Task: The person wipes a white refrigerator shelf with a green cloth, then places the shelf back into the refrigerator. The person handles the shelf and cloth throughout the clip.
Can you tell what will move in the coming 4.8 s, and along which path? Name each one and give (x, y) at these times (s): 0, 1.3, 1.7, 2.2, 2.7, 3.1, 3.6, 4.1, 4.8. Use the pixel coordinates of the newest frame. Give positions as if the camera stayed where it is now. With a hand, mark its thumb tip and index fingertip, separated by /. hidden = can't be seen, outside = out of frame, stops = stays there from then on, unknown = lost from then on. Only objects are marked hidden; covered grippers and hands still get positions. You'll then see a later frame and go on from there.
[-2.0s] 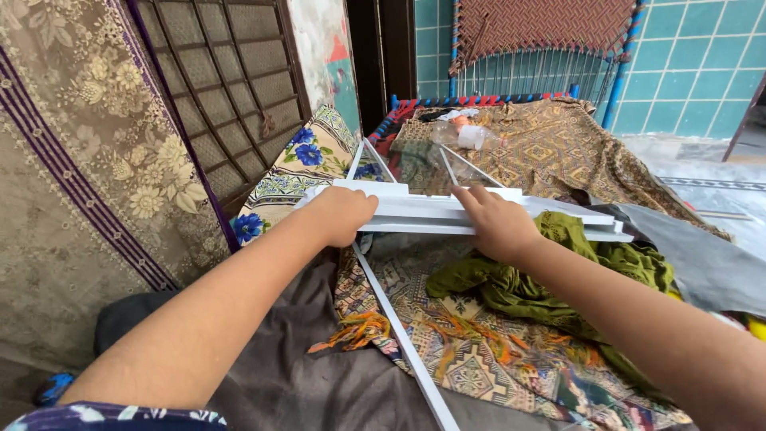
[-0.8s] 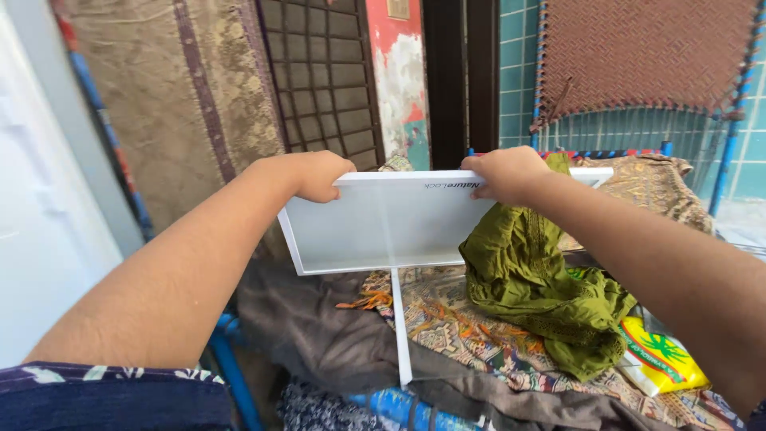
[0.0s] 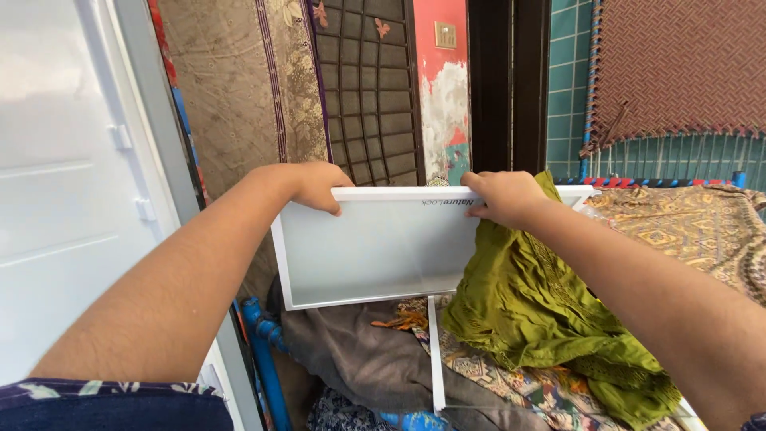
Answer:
white-framed glass refrigerator shelf: (419, 242) (394, 227) (389, 226) stops
olive green cloth: (545, 305) (495, 305) stops
left hand: (333, 215)/(351, 198) (333, 185)/(343, 179) (330, 186)/(337, 178) (330, 187)/(338, 179) (330, 185)/(338, 177) (330, 185)/(339, 177) (331, 187)/(336, 177) (331, 187)/(333, 168) (324, 185)/(328, 159)
right hand: (468, 213)/(474, 187) (421, 180)/(427, 160) (399, 164)/(412, 169) (393, 150)/(403, 153) (389, 152)/(398, 159) (391, 148)/(403, 149) (364, 146)/(357, 148) (382, 145)/(375, 142) (354, 188)/(368, 165)

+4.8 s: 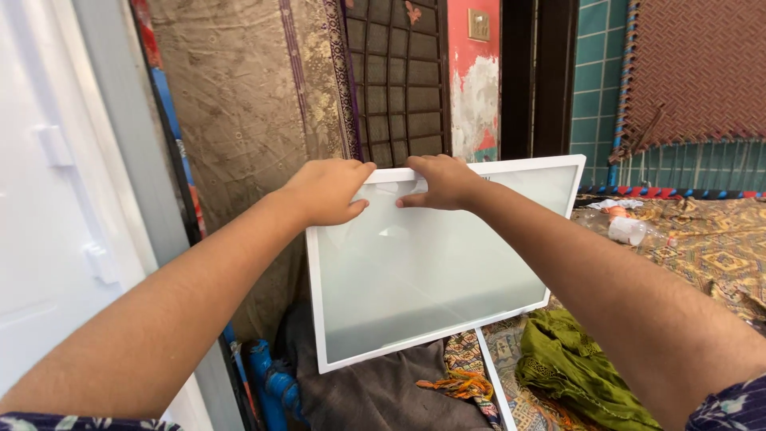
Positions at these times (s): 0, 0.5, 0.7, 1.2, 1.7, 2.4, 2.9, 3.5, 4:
white-framed glass refrigerator shelf: (440, 261) (445, 260) (448, 259) (448, 260) (469, 258) (494, 255) (491, 274) (493, 319) (489, 359)
left hand: (362, 206)/(367, 171) (299, 233)/(328, 180) (313, 213)/(338, 174) (350, 195)/(328, 180) (360, 213)/(337, 193) (352, 239)/(333, 201) (315, 221)/(284, 182) (172, 227)/(113, 181) (70, 211)/(91, 232)
right hand: (398, 208)/(413, 178) (395, 186)/(410, 168) (406, 176)/(414, 173) (416, 202)/(416, 168) (435, 214)/(423, 176) (447, 231)/(431, 202) (433, 235)/(418, 200) (388, 253)/(377, 194) (376, 255)/(380, 180)

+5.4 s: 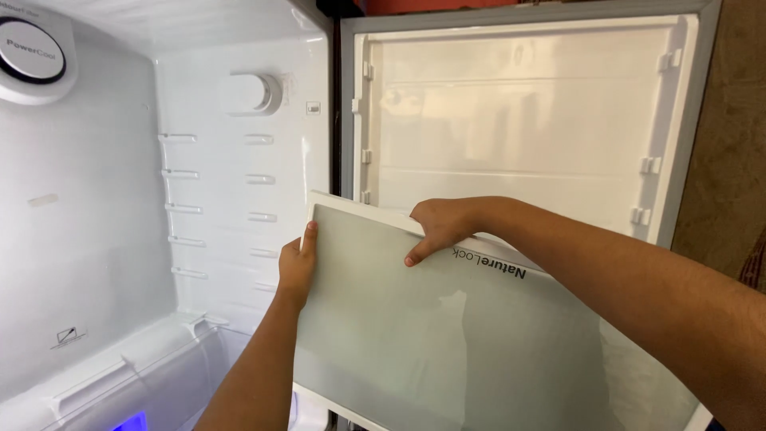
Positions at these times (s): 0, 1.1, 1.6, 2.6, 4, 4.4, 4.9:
white-framed glass refrigerator shelf: (479, 341) (421, 347) (329, 345) (292, 345) (247, 345) (240, 357) (248, 354)
left hand: (314, 224)/(321, 260) (263, 327)/(264, 359) (185, 313)/(206, 352) (171, 322)/(185, 365) (87, 332)/(81, 358) (90, 345)/(84, 372) (102, 348)/(102, 373)
right hand: (415, 267)/(426, 246) (381, 234)/(391, 226) (355, 236)/(367, 239) (315, 244)/(330, 247) (292, 256)/(293, 271) (285, 262)/(286, 276) (287, 254)/(289, 255)

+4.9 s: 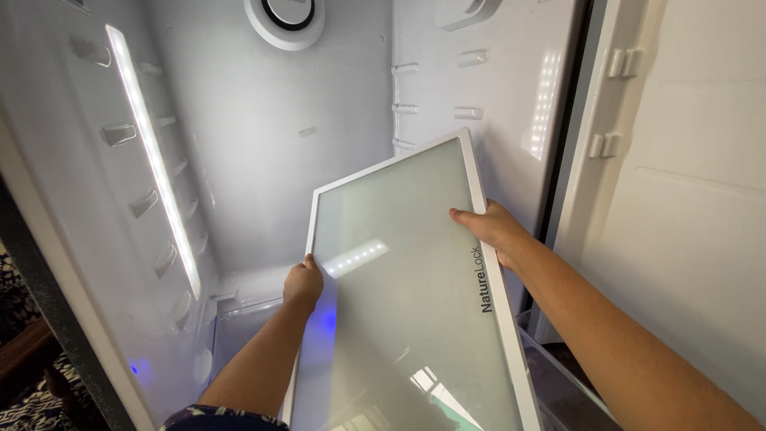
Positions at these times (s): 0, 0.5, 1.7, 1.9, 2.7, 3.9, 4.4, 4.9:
white-framed glass refrigerator shelf: (401, 305) (401, 301) (392, 297) (395, 298) (392, 290) (380, 252) (392, 256) (396, 262)
left hand: (307, 254)/(311, 271) (307, 258)/(312, 277) (301, 259)/(309, 276) (302, 257)/(310, 274) (310, 330)/(317, 334) (286, 360)/(281, 382) (279, 342)/(265, 368) (258, 327)/(237, 357)
right hand: (451, 212)/(465, 212) (445, 206)/(456, 200) (437, 182)/(440, 203) (437, 178)/(439, 199) (404, 139)/(423, 170) (454, 87)/(460, 116) (491, 117)/(494, 144) (491, 164)/(506, 173)

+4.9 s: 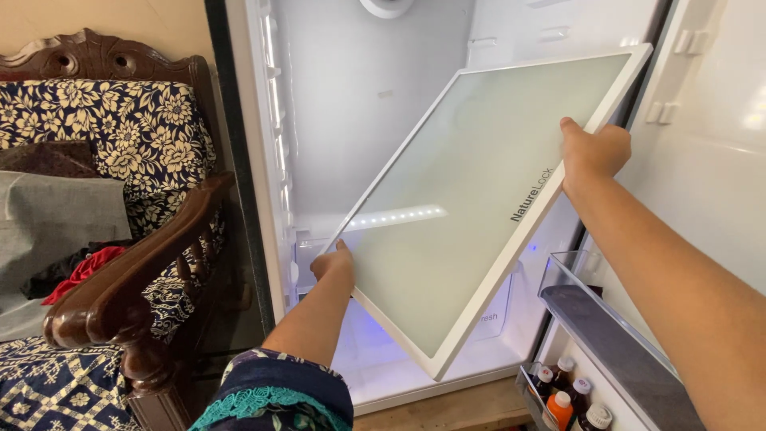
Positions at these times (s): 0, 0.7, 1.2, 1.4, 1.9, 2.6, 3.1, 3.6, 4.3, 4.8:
white-framed glass refrigerator shelf: (467, 204) (451, 204) (443, 208) (443, 212) (446, 217) (446, 214) (443, 224) (444, 226) (428, 240) (423, 228)
left hand: (340, 249)/(319, 271) (322, 230)/(299, 256) (321, 236)/(306, 258) (319, 237)/(306, 258) (319, 238)/(307, 255) (322, 234)/(311, 244) (322, 237)/(314, 239) (320, 236)/(314, 238) (352, 226)/(345, 224) (435, 276)/(449, 227)
right hand: (567, 122)/(579, 131) (549, 154)/(551, 159) (539, 156)/(542, 154) (548, 159)/(545, 160) (556, 171)/(548, 173) (547, 166)/(544, 163) (533, 189)/(531, 184) (521, 199)/(519, 194) (503, 217)/(503, 212) (494, 214)/(494, 210)

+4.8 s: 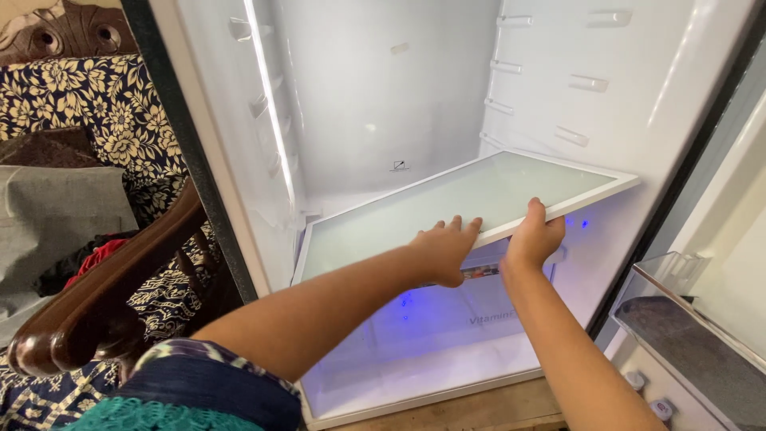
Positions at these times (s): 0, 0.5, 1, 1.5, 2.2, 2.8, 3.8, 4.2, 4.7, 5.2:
white-framed glass refrigerator shelf: (443, 221) (442, 227) (438, 224) (437, 222) (434, 225) (440, 221) (455, 208) (453, 211) (454, 217) (459, 220)
left hand: (458, 281)/(476, 219) (449, 264)/(461, 247) (450, 261)/(459, 241) (450, 245)/(459, 234) (452, 238)/(460, 228) (406, 226)/(405, 241) (435, 249)/(450, 213) (462, 255)/(452, 225) (437, 239)/(416, 254) (377, 241)/(381, 257)
right hand: (535, 203)/(535, 197) (541, 207)/(544, 200) (531, 199)/(533, 196) (528, 186)/(528, 189) (495, 193)/(490, 195) (499, 198)/(494, 198) (498, 188)/(492, 192) (498, 195)/(491, 198) (499, 194)/(492, 198) (504, 201)/(496, 201)

